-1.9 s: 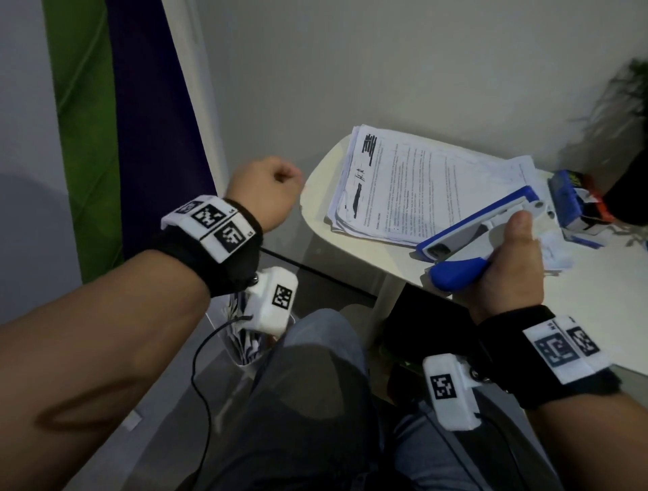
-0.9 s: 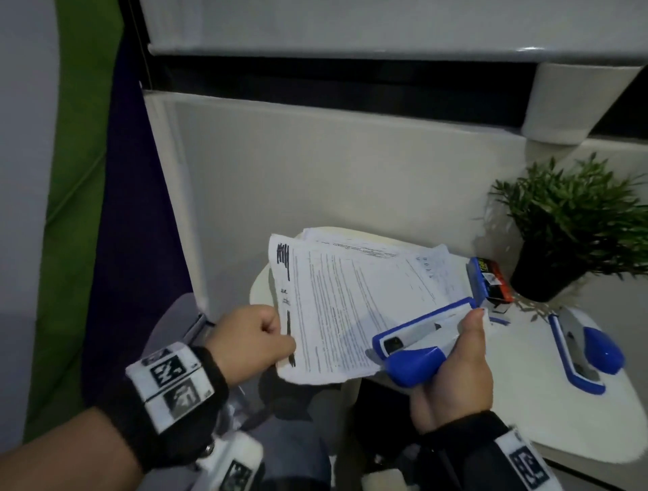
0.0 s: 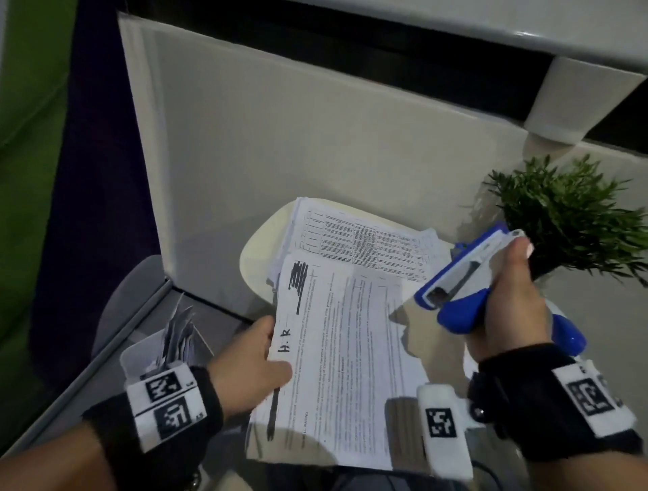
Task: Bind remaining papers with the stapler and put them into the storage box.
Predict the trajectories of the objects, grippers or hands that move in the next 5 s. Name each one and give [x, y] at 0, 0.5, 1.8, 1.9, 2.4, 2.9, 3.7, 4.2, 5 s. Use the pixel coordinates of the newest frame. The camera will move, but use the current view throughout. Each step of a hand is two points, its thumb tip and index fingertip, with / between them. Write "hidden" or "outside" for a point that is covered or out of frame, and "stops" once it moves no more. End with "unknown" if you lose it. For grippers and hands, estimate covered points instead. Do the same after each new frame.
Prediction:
blue and white stapler: [471, 278] [472, 316] [505, 279] [548, 281] [477, 341] [479, 343] [483, 347] [480, 282] [495, 293]
text document marked H.R. with black scribbles: [346, 362] [336, 397] [339, 383] [340, 375] [354, 382] [352, 390] [361, 411] [349, 402] [314, 383]
left hand: [295, 372]/[301, 340] [289, 347]/[308, 336] [284, 334]/[305, 329] [280, 331]/[299, 325] [309, 280]/[287, 213] [388, 327]/[382, 302] [383, 354]/[396, 346] [395, 306]/[379, 321] [345, 293]/[323, 312]
right hand: [511, 243]/[479, 243] [519, 275]/[453, 268] [551, 226]/[504, 242] [601, 243]/[548, 251] [501, 312]/[482, 312] [508, 315]/[478, 319] [512, 320]/[475, 318] [499, 262]/[484, 255] [532, 249]/[505, 252]

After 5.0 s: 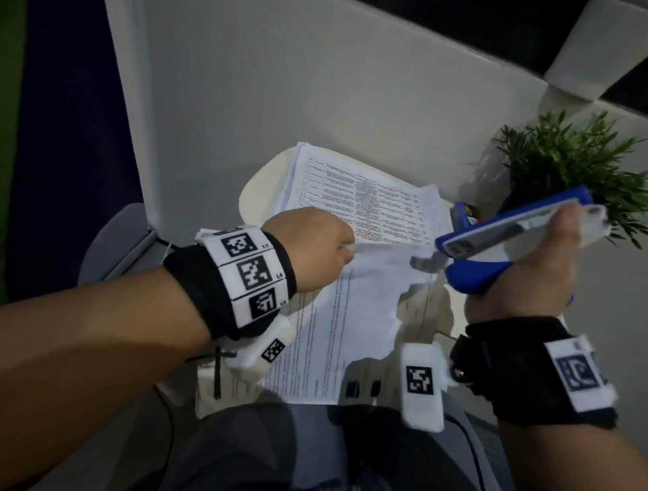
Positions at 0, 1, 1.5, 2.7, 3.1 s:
blue and white stapler: [511, 238] [466, 289] [441, 202] [453, 279] [465, 288]
text document marked H.R. with black scribbles: [319, 324] [338, 336] [322, 318] [331, 315] [335, 335]
left hand: [355, 237]/[332, 254] [350, 276]/[362, 272] [360, 242]/[358, 248] [351, 238]/[348, 242] [350, 279]/[350, 279]
right hand: [562, 190]/[525, 198] [495, 261]/[463, 263] [449, 181]/[419, 188] [489, 248]/[462, 244] [501, 260]/[466, 260]

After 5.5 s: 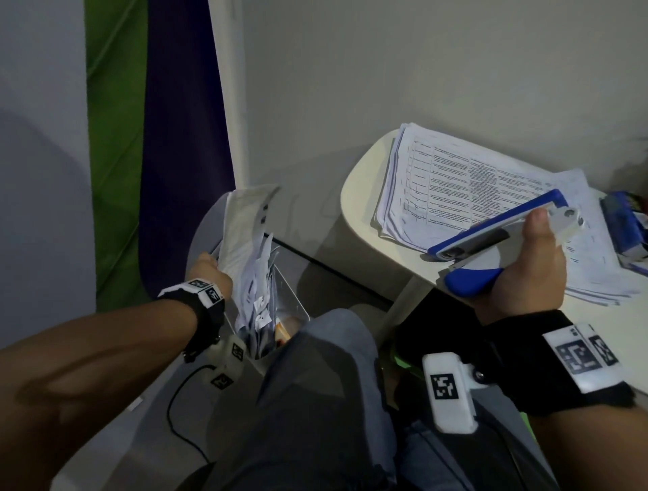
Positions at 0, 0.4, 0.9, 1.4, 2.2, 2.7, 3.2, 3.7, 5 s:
blue and white stapler: [498, 241] [497, 241] [499, 241] [508, 244] [613, 284] [617, 283] [623, 294] outside outside
text document marked H.R. with black scribbles: [243, 233] [264, 267] [262, 273] [269, 320] hidden hidden hidden hidden hidden
document printed with tables: [481, 192] [481, 192] [481, 192] [481, 192] [501, 209] [523, 175] [491, 326] [467, 333] [472, 344]
left hand: [216, 279]/[216, 271] [265, 317]/[239, 294] [249, 261]/[254, 247] [285, 286]/[287, 255] [428, 230]/[413, 204] [464, 187]/[438, 175] [413, 353]/[458, 315] [397, 275]/[414, 262] [404, 266]/[431, 249]
right hand: [541, 211]/[512, 199] [535, 213]/[510, 207] [532, 214]/[505, 206] [555, 194]/[514, 196] outside/[635, 228] outside/[625, 239] outside/[616, 231] outside outside

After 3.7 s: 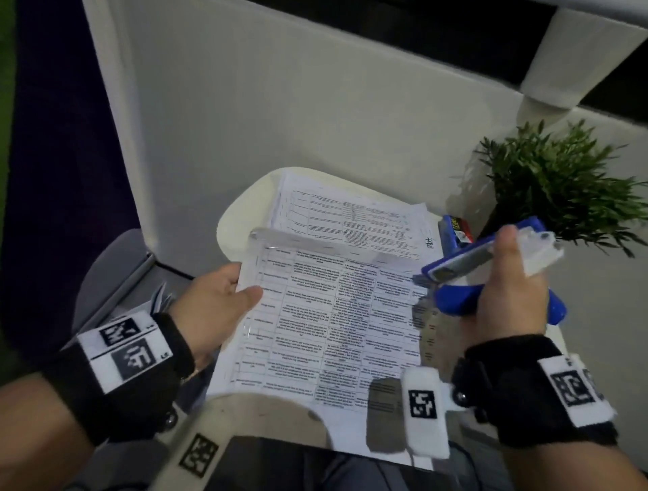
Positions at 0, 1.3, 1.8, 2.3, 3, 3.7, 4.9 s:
blue and white stapler: [481, 263] [434, 239] [424, 246] [454, 292] [438, 301] [440, 304] [433, 258]
document printed with tables: [329, 339] [318, 345] [312, 357] [320, 343] [320, 358] [325, 372] [322, 375]
left hand: [260, 292]/[275, 280] [252, 281]/[269, 264] [250, 287]/[267, 272] [247, 291]/[254, 276] [364, 277]/[363, 243] [325, 332]/[342, 311] [323, 280]/[330, 287]
right hand: [503, 216]/[481, 230] [459, 190]/[442, 211] [446, 195]/[433, 229] [491, 244]/[456, 241] [480, 264]/[435, 267] [479, 272]/[448, 280] [467, 221]/[439, 233]

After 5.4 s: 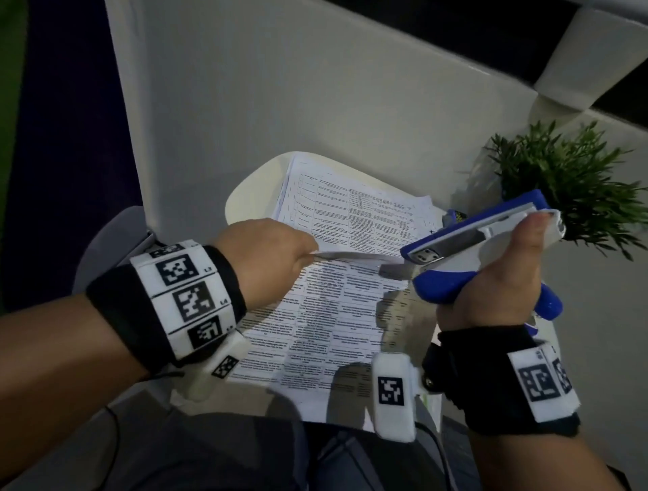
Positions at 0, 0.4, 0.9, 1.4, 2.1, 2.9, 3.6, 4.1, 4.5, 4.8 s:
blue and white stapler: [476, 245] [423, 293] [415, 289] [387, 263] [394, 267] [396, 268] [417, 272] [413, 272] [418, 273] [405, 257]
document printed with tables: [314, 334] [296, 340] [293, 344] [294, 343] [294, 343] [294, 343] [300, 344] [299, 350] [301, 346] [301, 340]
left hand: [317, 246]/[304, 264] [292, 244]/[289, 254] [355, 243]/[363, 229] [353, 244]/[351, 246] [139, 246]/[117, 251] [173, 213]/[186, 193] [271, 280]/[301, 276] [289, 281]/[324, 261] [269, 304]/[302, 281] [301, 253]/[296, 261]
right hand: [543, 202]/[493, 194] [474, 252]/[424, 246] [447, 250]/[414, 255] [421, 221]/[389, 237] [428, 237]/[400, 241] [429, 236]/[403, 238] [459, 248]/[422, 236] [453, 245]/[419, 236] [460, 246]/[423, 235] [451, 224]/[408, 211]

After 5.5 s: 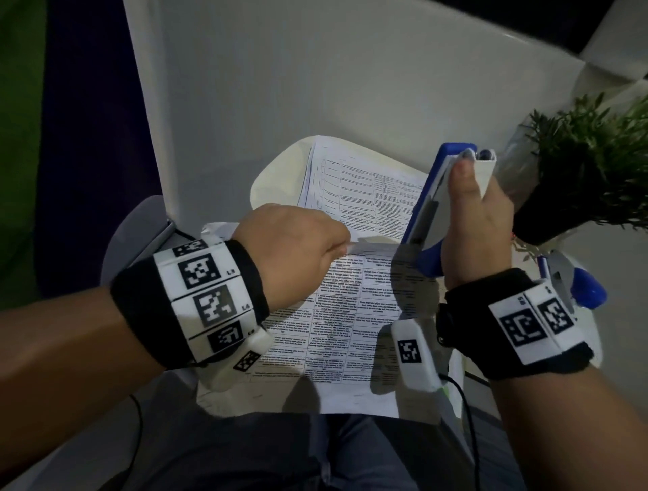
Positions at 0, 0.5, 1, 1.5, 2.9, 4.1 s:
blue and white stapler: [440, 205] [441, 211] [455, 266] [461, 274] [436, 208] [461, 272]
document printed with tables: [329, 324] [326, 330] [314, 323] [321, 335] [345, 305] [346, 315]
left hand: [350, 232]/[343, 246] [345, 246]/[336, 260] [329, 248]/[343, 219] [341, 267]/[366, 264] [353, 252]/[334, 265] [326, 288]/[353, 294]
right hand: [463, 154]/[443, 183] [471, 155]/[443, 184] [487, 234]/[461, 237] [506, 243]/[468, 239] [467, 158]/[433, 186] [496, 245]/[473, 234]

